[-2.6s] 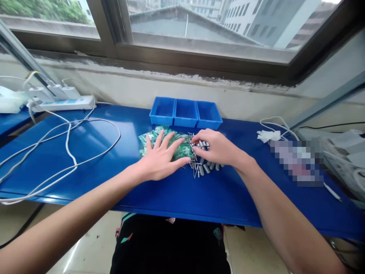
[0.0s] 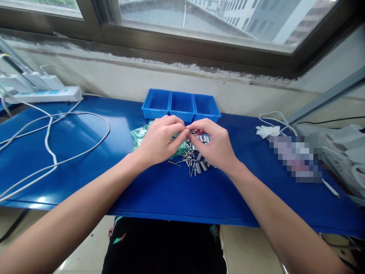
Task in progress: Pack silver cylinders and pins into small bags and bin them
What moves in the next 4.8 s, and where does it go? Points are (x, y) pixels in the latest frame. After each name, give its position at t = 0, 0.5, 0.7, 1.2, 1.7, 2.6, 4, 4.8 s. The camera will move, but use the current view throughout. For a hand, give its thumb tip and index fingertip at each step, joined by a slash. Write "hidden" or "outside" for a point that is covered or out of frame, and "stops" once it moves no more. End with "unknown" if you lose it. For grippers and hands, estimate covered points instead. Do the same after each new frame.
thin silver pin: (189, 130) (192, 131) (208, 124) (223, 116) (215, 118) (214, 113) hidden hidden
left hand: (188, 129)/(184, 137) (191, 133)/(183, 141) (190, 134)/(183, 141) (188, 135)/(183, 141) (188, 137)/(185, 142) (188, 137)/(186, 141) (188, 141)/(188, 141) (182, 146)/(184, 141)
right hand: (190, 133)/(187, 131) (193, 133)/(192, 136) (211, 121)/(212, 110) (228, 103)/(232, 118) (219, 114)/(220, 123) (216, 116)/(218, 120) (216, 112)/(217, 120) (188, 148)/(185, 144)

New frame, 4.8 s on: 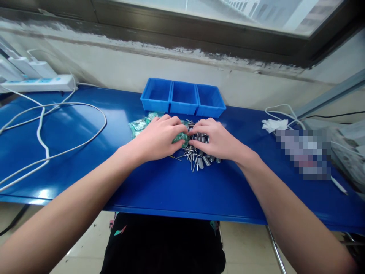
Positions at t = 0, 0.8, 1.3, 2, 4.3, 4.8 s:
right hand: (190, 142)/(187, 138) (177, 167)/(195, 158) (183, 156)/(188, 161) (183, 151)/(189, 158) (222, 102)/(222, 104) (217, 109)/(215, 113)

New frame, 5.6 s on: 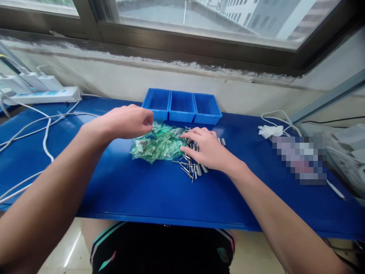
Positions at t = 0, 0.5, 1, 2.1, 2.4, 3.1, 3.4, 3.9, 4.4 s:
small green plastic bag of parts: hidden (145, 130) (142, 122) (175, 122) (174, 125) (149, 108) (157, 106) stops
left hand: (150, 129)/(147, 130) (149, 136)/(151, 126) (139, 125)/(146, 117) (183, 133)/(181, 114) (182, 131)/(176, 130) (164, 122)/(163, 100) (163, 122)/(163, 108) (154, 154)/(156, 136) (142, 152)/(145, 127)
right hand: (181, 147)/(180, 139) (186, 142)/(181, 138) (185, 140)/(180, 135) (176, 131)/(184, 137) (178, 133)/(181, 137) (167, 148)/(164, 143) (167, 149)/(164, 145) (167, 156)/(164, 147) (171, 148)/(167, 144)

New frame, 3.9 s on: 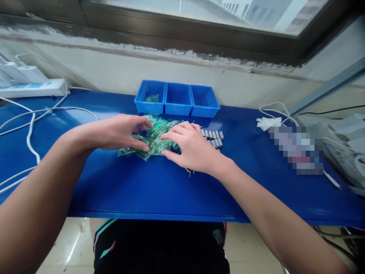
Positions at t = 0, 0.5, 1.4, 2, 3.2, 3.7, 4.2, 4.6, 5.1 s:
small green plastic bag of parts: (130, 148) (131, 145) (162, 122) (174, 112) (170, 113) (172, 118) (173, 117) (177, 123) (172, 121)
left hand: (149, 148)/(152, 130) (137, 147)/(140, 121) (172, 132)/(167, 115) (175, 122)/(167, 127) (173, 121)/(165, 127) (172, 124)/(167, 128) (172, 124)/(172, 123) (175, 127)/(173, 127) (158, 101)/(172, 103)
right hand: (163, 150)/(160, 141) (167, 142)/(163, 138) (163, 134)/(166, 130) (172, 121)/(176, 122) unknown

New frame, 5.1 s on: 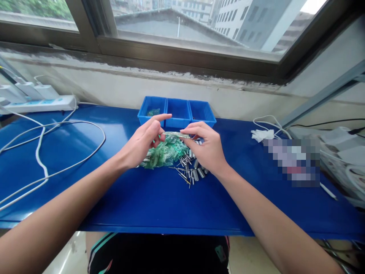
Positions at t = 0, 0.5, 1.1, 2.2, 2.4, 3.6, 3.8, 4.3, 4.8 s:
small green plastic bag of parts: (173, 136) (160, 105) (140, 105) (154, 113) stops
small green plastic bag of parts: hidden hidden hidden hidden hidden (180, 143) (178, 137) (175, 136) (174, 135)
left hand: (161, 120)/(173, 119) (150, 113)/(159, 104) (153, 123)/(142, 104) (166, 142)/(168, 140) (170, 143)/(175, 145) (176, 146)/(175, 143) (174, 139)/(171, 141) (175, 137)/(172, 138) (180, 142)/(171, 143)
right hand: (182, 136)/(180, 134) (185, 135)/(181, 123) (172, 147)/(169, 145) (166, 159)/(164, 160) (166, 160)/(165, 157) (182, 134)/(185, 130) (179, 138)/(182, 129) (175, 142)/(177, 141) (176, 140)/(177, 139)

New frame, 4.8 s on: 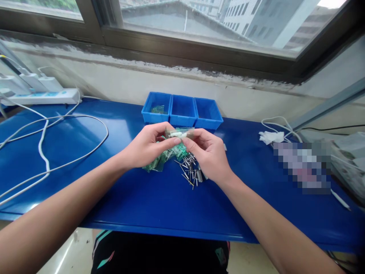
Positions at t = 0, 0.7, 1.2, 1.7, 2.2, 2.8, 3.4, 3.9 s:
small green plastic bag of parts: (179, 134) (177, 138) (178, 137) (178, 135) (180, 132) (180, 134) (181, 136) (165, 107)
left hand: (186, 141)/(175, 142) (185, 146)/(174, 141) (184, 144)/(174, 142) (184, 146)/(170, 143) (184, 142)/(179, 145) (179, 136)/(175, 136) (181, 138)/(177, 138) (162, 107)/(159, 101)
right hand: (181, 139)/(182, 138) (180, 141)/(180, 140) (179, 142)/(178, 138) (180, 143)/(182, 136) (181, 143)/(183, 134) (182, 139)/(185, 139) (178, 143)/(180, 144) (178, 140)/(180, 129)

